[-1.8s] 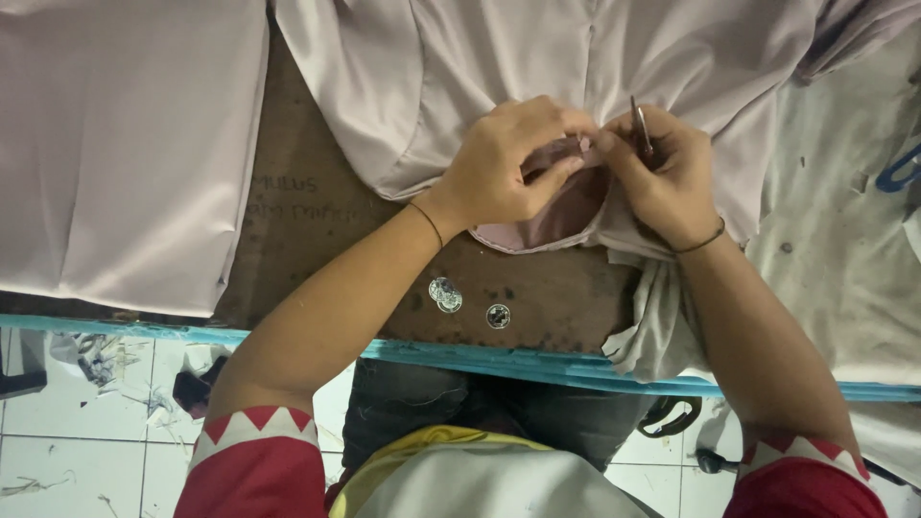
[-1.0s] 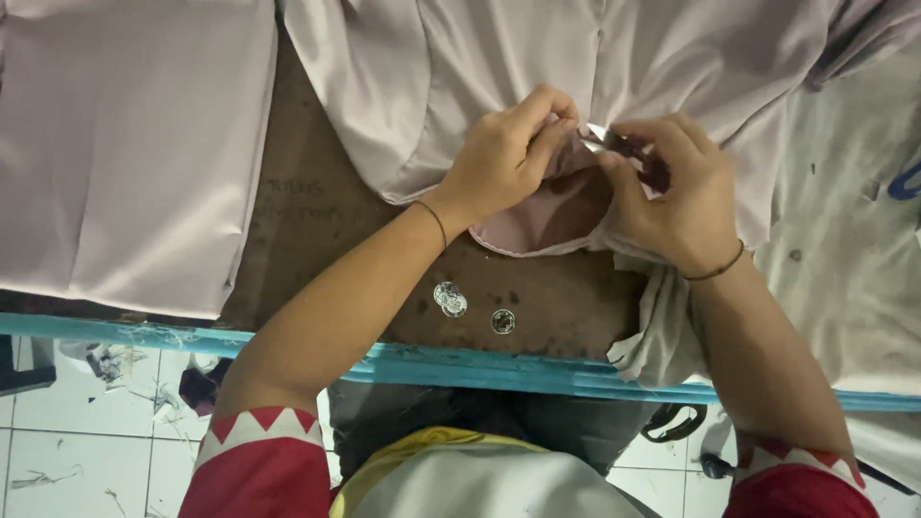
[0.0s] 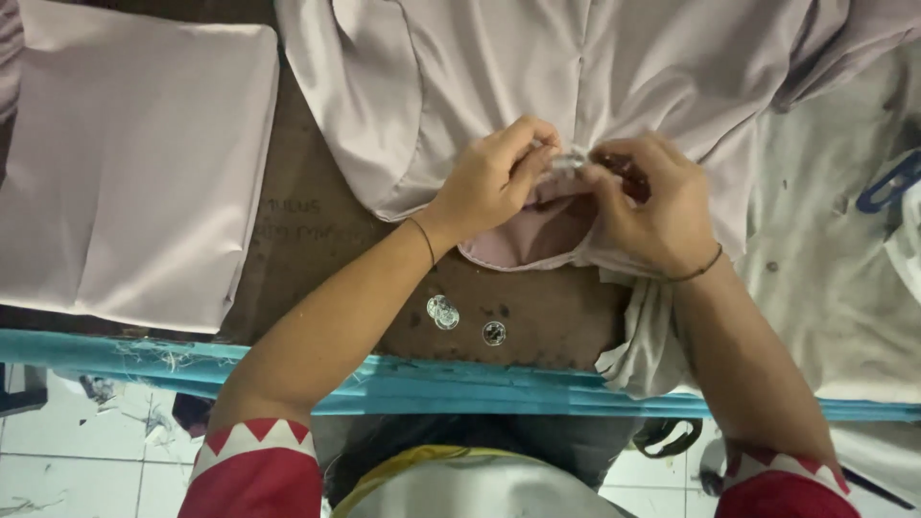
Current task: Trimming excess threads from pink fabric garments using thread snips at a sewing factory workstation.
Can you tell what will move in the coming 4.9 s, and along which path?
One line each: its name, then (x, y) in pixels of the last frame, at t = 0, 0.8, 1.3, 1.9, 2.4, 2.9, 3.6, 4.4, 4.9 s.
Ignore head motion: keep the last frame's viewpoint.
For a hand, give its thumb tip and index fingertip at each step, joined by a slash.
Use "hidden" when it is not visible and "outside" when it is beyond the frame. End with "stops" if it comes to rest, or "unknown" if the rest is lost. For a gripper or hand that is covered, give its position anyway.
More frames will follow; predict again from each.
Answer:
pink satin garment: (554, 95) (574, 134) (583, 144) (582, 71) (561, 82) (539, 111) (553, 118) (554, 133) (546, 147)
metal thread snips: (597, 165) (633, 194) (621, 212) (612, 99) (610, 107) (588, 169) (567, 210) (581, 197) (533, 253)
left hand: (553, 154)/(557, 158) (245, 472)/outside (475, 279)/(436, 271) (447, 212)/(450, 209) (472, 246)/(474, 242) (468, 250)/(459, 230) (502, 265)/(501, 252) (477, 254)/(481, 255) (471, 257)/(476, 256)
right hand: (587, 167)/(595, 150) (601, 210)/(593, 173) (593, 235)/(620, 226) (582, 111)/(582, 126) (569, 120)/(572, 118) (615, 179)/(564, 138) (539, 233)/(529, 213) (548, 241)/(542, 228) (518, 271)/(507, 240)

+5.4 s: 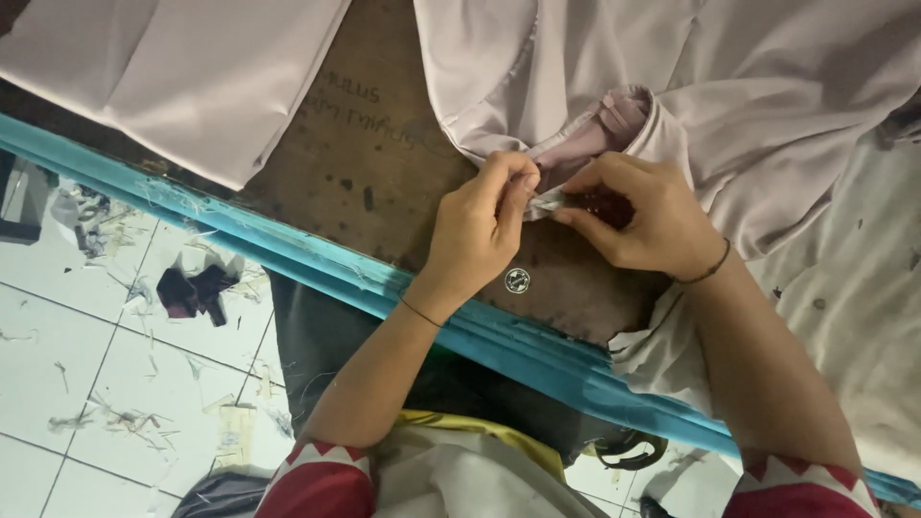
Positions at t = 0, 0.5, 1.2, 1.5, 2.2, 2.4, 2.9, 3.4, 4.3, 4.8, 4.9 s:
pink satin garment: (633, 81) (629, 83) (623, 86) (618, 83) (614, 83) (621, 77) (613, 83) (594, 107) (601, 102) (603, 111) (603, 111)
metal thread snips: (587, 204) (587, 199) (583, 213) (608, 200) (615, 225) (629, 224) (604, 214) (588, 219) (616, 229) (608, 227) (605, 228)
left hand: (531, 178)/(537, 178) (521, 171)/(528, 172) (537, 194)/(544, 194) (483, 204)/(489, 200) (498, 228)/(519, 228) (527, 202)/(552, 223) (511, 156)/(510, 149) (520, 189)/(524, 185) (529, 198)/(532, 195) (520, 198)/(528, 199) (518, 196)/(524, 200)
right hand: (557, 212)/(563, 188) (561, 210)/(566, 183) (550, 225)/(554, 207) (578, 223)/(580, 184) (634, 211)/(593, 197) (628, 216)/(607, 192) (574, 235)/(576, 158) (565, 232)/(581, 193) (588, 255)/(599, 191) (590, 230)/(603, 203) (587, 233)/(601, 209)

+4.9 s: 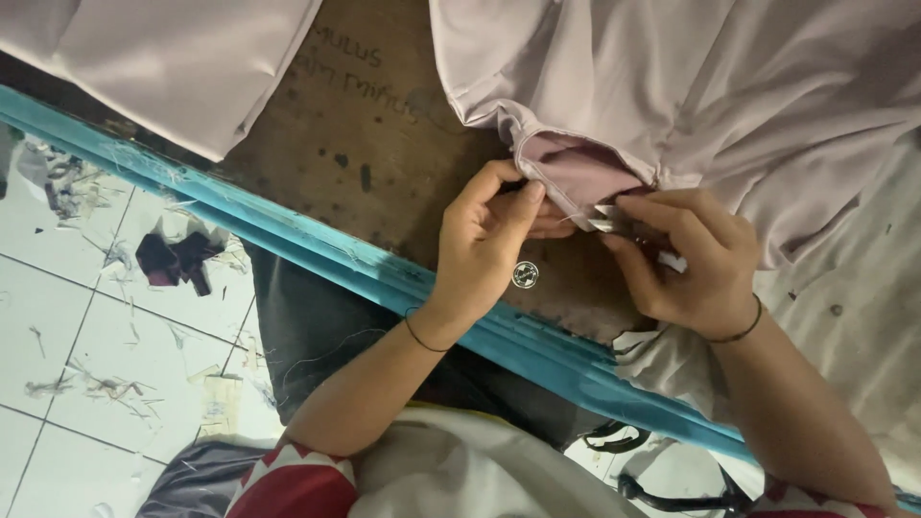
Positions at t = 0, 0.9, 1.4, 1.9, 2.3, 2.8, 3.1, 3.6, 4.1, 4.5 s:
metal thread snips: (630, 229) (649, 245) (650, 257) (677, 235) (659, 222) (636, 233) (634, 235) (634, 274) (665, 220) (635, 237)
left hand: (541, 190)/(546, 195) (552, 204)/(553, 204) (542, 206)/(542, 203) (528, 195)/(528, 186) (513, 185)/(526, 184) (527, 196)/(535, 191) (529, 201)/(537, 196) (515, 190)/(525, 184) (510, 186)/(521, 189) (511, 182)/(527, 181)
right hand: (608, 232)/(628, 208) (587, 257)/(626, 207) (599, 233)/(601, 234) (651, 244)/(653, 181) (628, 226)/(640, 195) (603, 239)/(625, 210) (603, 237)/(627, 217) (604, 280)/(611, 261) (635, 224)/(666, 200) (604, 247)/(630, 217)

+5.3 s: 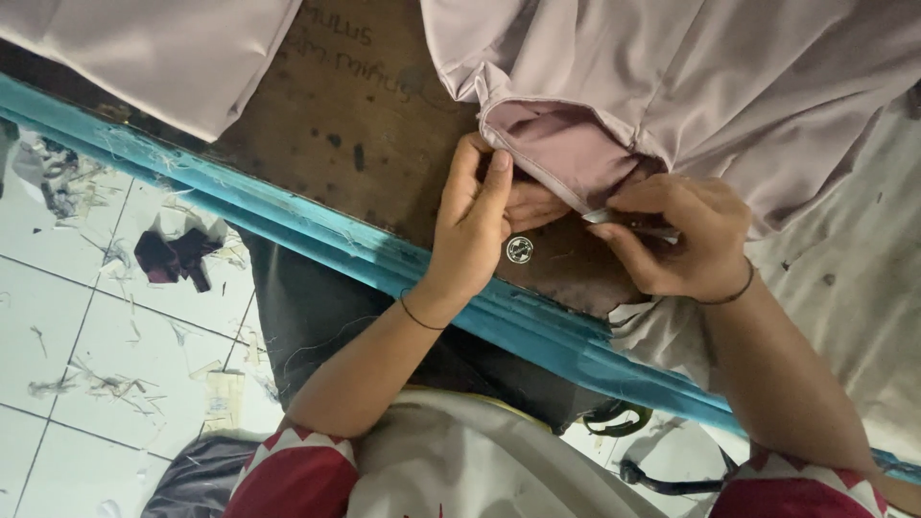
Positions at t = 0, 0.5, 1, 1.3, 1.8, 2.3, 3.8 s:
pink satin garment: (638, 79) (657, 89) (669, 111) (681, 88) (689, 40) (668, 45) (659, 48)
metal thread snips: (630, 222) (654, 211) (638, 209) (628, 225) (614, 232) (625, 231) (662, 248)
left hand: (504, 156)/(522, 151) (493, 150)/(506, 147) (490, 143)/(497, 140) (586, 164)/(578, 154) (539, 137)/(545, 115) (587, 153)/(593, 144) (600, 184)/(599, 186)
right hand: (602, 222)/(621, 207) (629, 216)/(622, 189) (616, 199)/(623, 182) (626, 211)/(641, 189) (627, 217)/(635, 205) (624, 201)/(623, 189) (629, 204)/(615, 206)

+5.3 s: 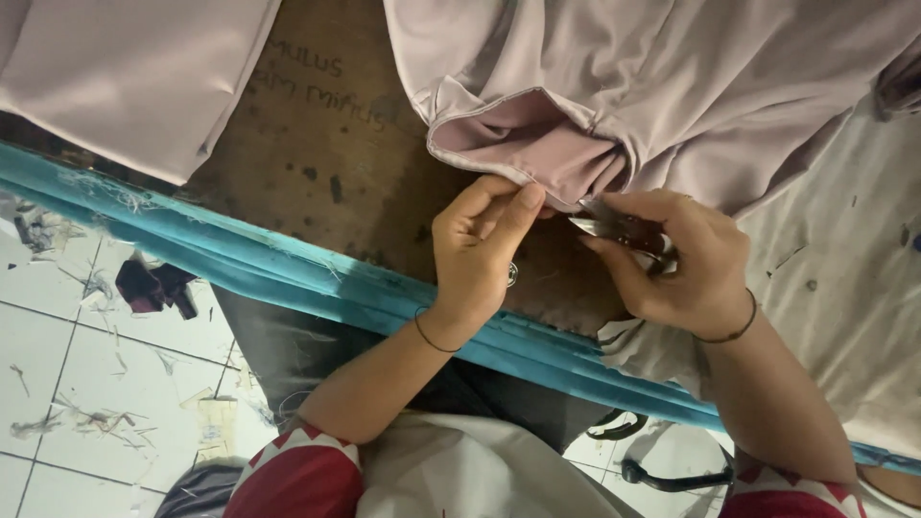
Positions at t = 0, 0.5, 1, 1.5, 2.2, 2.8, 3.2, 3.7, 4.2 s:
pink satin garment: (612, 79) (608, 84) (607, 91) (609, 94) (612, 98) (629, 91) (638, 77) (645, 77) (653, 58)
metal thread snips: (622, 229) (628, 233) (622, 236) (620, 238) (671, 221) (687, 164) (730, 156) (758, 152) (784, 141)
left hand: (536, 195)/(543, 199) (541, 202)/(545, 211) (553, 208)/(553, 219) (550, 209)/(550, 221) (541, 204)/(543, 215) (530, 200)/(540, 204) (531, 199)/(546, 189) (586, 248)/(588, 273) (649, 121)/(665, 110)
right hand: (588, 234)/(614, 202) (592, 238)/(625, 213) (586, 242)/(619, 219) (587, 240)/(616, 220) (628, 202)/(666, 188) (647, 161)/(654, 200) (695, 155)/(670, 186) (720, 152)/(689, 195) (758, 149)/(713, 140)

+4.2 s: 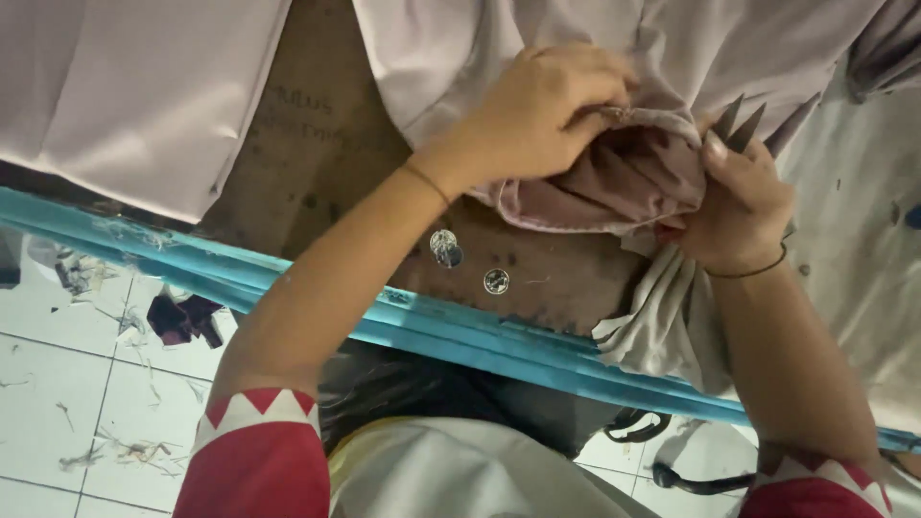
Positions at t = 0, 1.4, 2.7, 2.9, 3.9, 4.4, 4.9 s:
pink satin garment: (604, 72) (608, 39) (611, 34) stops
metal thread snips: (732, 137) (640, 165) (647, 134) (647, 135) (632, 139) (636, 134) (631, 131)
left hand: (610, 129)/(624, 118) (632, 133)/(648, 154) (618, 116)/(622, 128) (618, 117)/(622, 130) (621, 123)/(628, 142) stops
right hand: (708, 146)/(670, 141) (628, 154)/(623, 129) (645, 138)/(655, 122) (643, 138)/(652, 122) (639, 143)/(640, 135) (639, 142)/(648, 134) (631, 144)/(639, 131)

